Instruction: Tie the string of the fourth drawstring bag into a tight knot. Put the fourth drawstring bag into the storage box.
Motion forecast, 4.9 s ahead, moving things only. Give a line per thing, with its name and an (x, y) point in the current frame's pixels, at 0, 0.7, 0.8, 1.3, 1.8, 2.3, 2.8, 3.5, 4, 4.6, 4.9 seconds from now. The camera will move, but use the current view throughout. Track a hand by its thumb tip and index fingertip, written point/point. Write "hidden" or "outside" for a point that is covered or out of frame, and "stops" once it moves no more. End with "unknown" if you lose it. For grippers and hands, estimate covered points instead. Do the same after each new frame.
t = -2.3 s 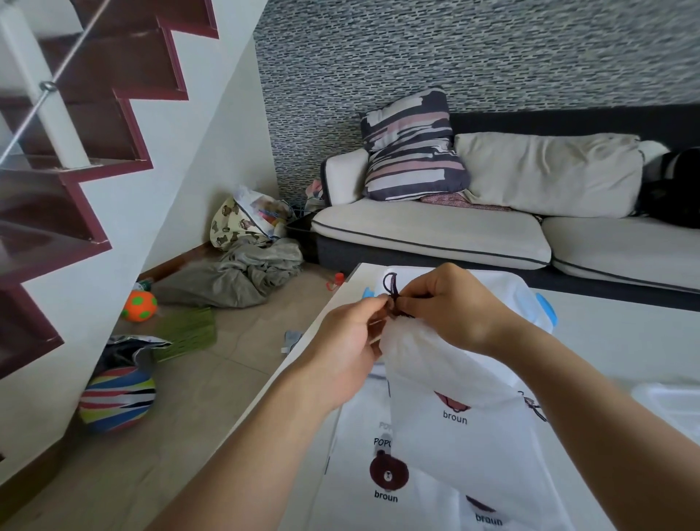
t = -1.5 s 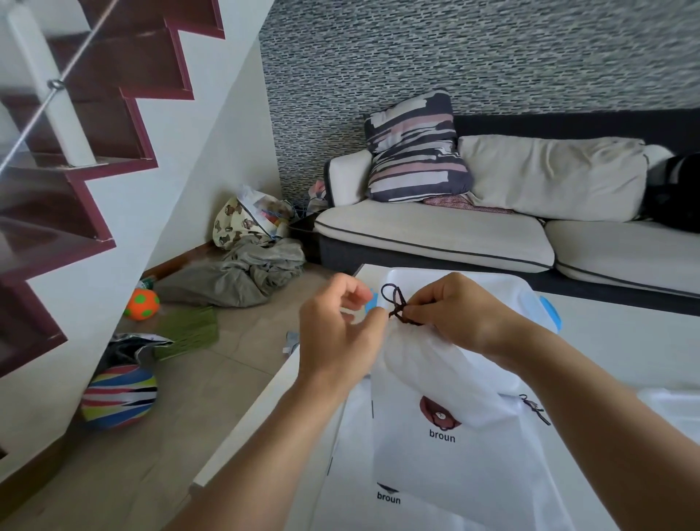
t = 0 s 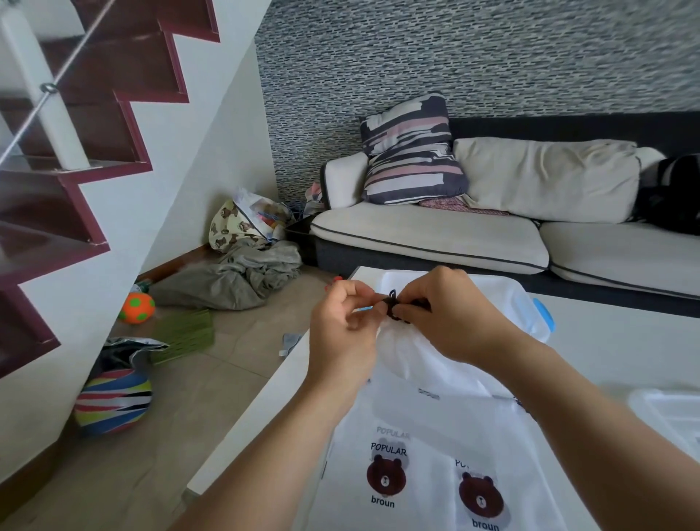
white drawstring bag with bear print: (437, 383) (438, 388) (433, 367) (445, 402) (433, 407) (434, 400) (442, 405) (493, 375) (425, 381) (458, 279) (441, 338)
left hand: (380, 306)/(372, 297) (400, 315)/(378, 281) (403, 325)/(379, 290) (407, 324)/(398, 303) (391, 317)/(396, 305) (364, 294)/(370, 298) (350, 286)/(360, 287) (349, 284)/(361, 287) (342, 279)/(348, 279) (410, 336)/(400, 301) (406, 362)/(404, 314)
right hand: (397, 304)/(408, 325) (399, 302)/(391, 316) (399, 303)/(395, 321) (400, 306)/(396, 325) (400, 311)/(394, 328) (415, 297)/(400, 282) (425, 295)/(417, 285) (422, 285)/(420, 286) (423, 270)/(413, 286) (479, 270)/(471, 274) (418, 321)/(433, 325)

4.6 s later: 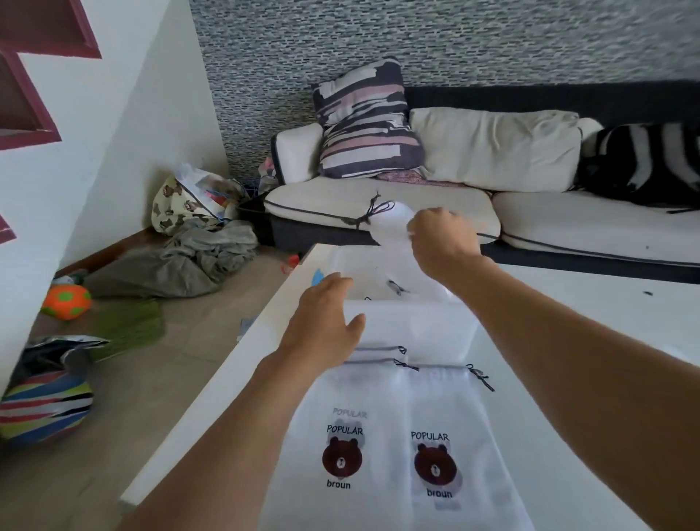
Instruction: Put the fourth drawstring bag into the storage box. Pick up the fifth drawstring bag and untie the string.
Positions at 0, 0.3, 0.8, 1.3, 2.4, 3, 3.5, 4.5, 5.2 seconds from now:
white drawstring bag with bear print: (410, 252) (396, 312) (381, 295) stops
small white drawstring bag with bear print: (355, 400) (355, 400) (355, 400) (350, 403) (364, 336) (337, 346) (343, 320) (336, 396) (318, 397)
left hand: (362, 314)/(351, 278) (358, 341)/(356, 291) (344, 393)/(324, 378) (328, 406)/(306, 394) (312, 278)/(298, 315) (253, 247)/(254, 268) (208, 250)/(217, 253) (313, 250)/(336, 241) (326, 253)/(343, 262)
right hand: (430, 241)/(422, 246) (371, 297)/(388, 300) (382, 398)/(418, 390) (398, 380)/(406, 384) (386, 260)/(385, 283) (415, 235)/(425, 252) (441, 235)/(456, 246) (359, 228)/(345, 219) (364, 227)/(355, 236)

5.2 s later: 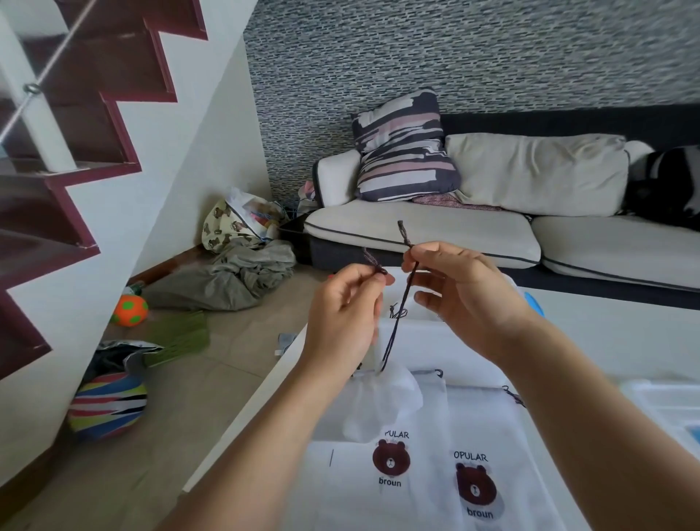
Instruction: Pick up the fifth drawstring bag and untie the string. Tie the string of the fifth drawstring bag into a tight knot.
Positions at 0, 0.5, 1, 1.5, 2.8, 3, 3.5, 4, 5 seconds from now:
small white drawstring bag with bear print: (370, 405) (378, 416) (379, 411) (379, 408) (379, 426) (373, 379) (394, 360) (383, 376) (388, 384)
left hand: (377, 276)/(393, 284) (386, 278)/(399, 295) (390, 285)/(407, 285) (368, 267)/(396, 281) (365, 260)/(396, 265) (313, 257)/(337, 274) (296, 266)/(292, 290) (331, 317)/(269, 310) (375, 319)/(376, 343)
right hand: (412, 254)/(405, 261) (403, 261)/(395, 265) (401, 249)/(396, 253) (403, 257)/(402, 243) (377, 281)/(380, 297) (418, 249)/(408, 261) (421, 285)/(442, 302) (374, 339)/(391, 350) (365, 340)/(386, 355)

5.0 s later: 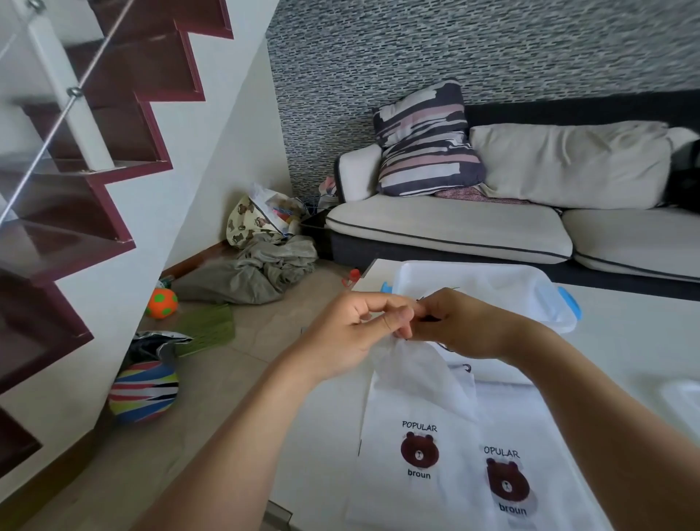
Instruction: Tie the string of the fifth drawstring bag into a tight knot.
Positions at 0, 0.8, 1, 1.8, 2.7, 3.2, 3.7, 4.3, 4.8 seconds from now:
small white drawstring bag with bear print: (421, 374) (408, 378) (411, 383) (396, 391) (391, 368) (401, 392) (403, 369) (397, 371) (389, 356)
left hand: (409, 310)/(408, 335) (397, 298)/(397, 327) (401, 300)/(394, 336) (401, 306)/(411, 316) (396, 311)/(404, 310) (394, 301)/(398, 304) (397, 297)/(403, 295) (386, 287)/(396, 288) (381, 281)/(392, 288)
right hand: (396, 332)/(418, 346) (406, 319)/(390, 309) (399, 321)/(392, 312) (408, 294)/(413, 301) (403, 291)/(402, 304) (411, 284)/(395, 282) (411, 271)/(406, 273) (399, 271)/(396, 261) (391, 287)/(389, 281)

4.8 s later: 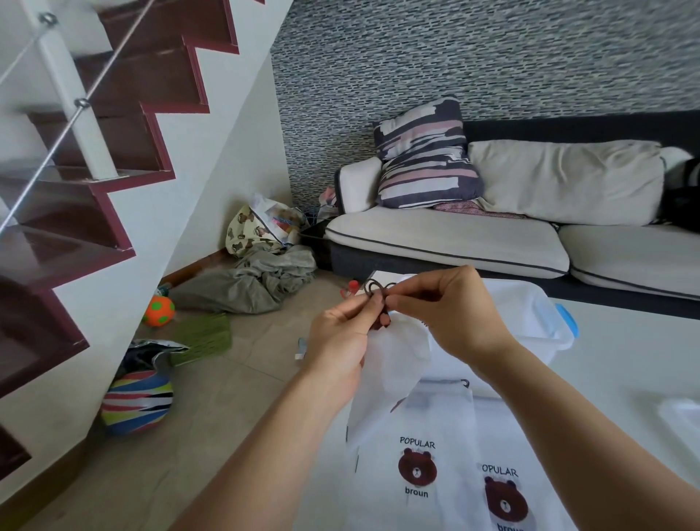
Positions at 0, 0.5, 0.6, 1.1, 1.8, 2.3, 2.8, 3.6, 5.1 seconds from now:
small white drawstring bag with bear print: (388, 372) (394, 391) (390, 388) (382, 385) (381, 397) (390, 404) (395, 388) (398, 401) (399, 401)
left hand: (381, 296)/(392, 304) (392, 303)/(396, 309) (385, 301)/(390, 309) (379, 297)/(384, 300) (388, 302)/(395, 304) (388, 300)/(397, 312) (384, 296)/(400, 302) (405, 314)/(417, 316) (388, 302)/(384, 290)
right hand: (391, 302)/(389, 296) (390, 304)/(387, 296) (392, 308)/(386, 298) (391, 312)/(391, 314) (391, 316)/(378, 323) (389, 296)/(387, 307) (407, 299)/(404, 304) (397, 297)/(394, 305) (390, 318)/(384, 307)

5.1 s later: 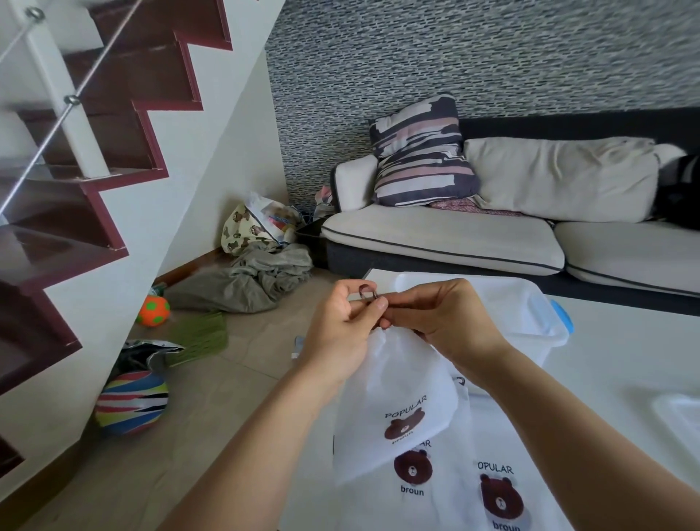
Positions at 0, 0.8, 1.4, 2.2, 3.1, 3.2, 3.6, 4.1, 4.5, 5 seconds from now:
small white drawstring bag with bear print: (394, 400) (471, 381) (504, 385) (489, 390) (517, 413) (522, 411) (487, 372) (483, 372) (467, 381) (473, 378)
left hand: (382, 300)/(379, 287) (465, 302)/(463, 300) (469, 303)/(477, 309) (496, 310)/(502, 309) (483, 309)/(488, 305) (484, 311)/(488, 309) (483, 311)/(492, 314) (472, 314)/(484, 313) (481, 314)/(490, 311) (482, 313)/(490, 306)
right hand: (384, 316)/(379, 305) (461, 313)/(464, 305) (497, 312)/(493, 290) (490, 337)/(493, 309) (497, 323)/(491, 310) (501, 319)/(490, 302) (502, 311)/(502, 311) (493, 321)/(488, 320) (486, 334)/(481, 327) (489, 331)/(514, 329)

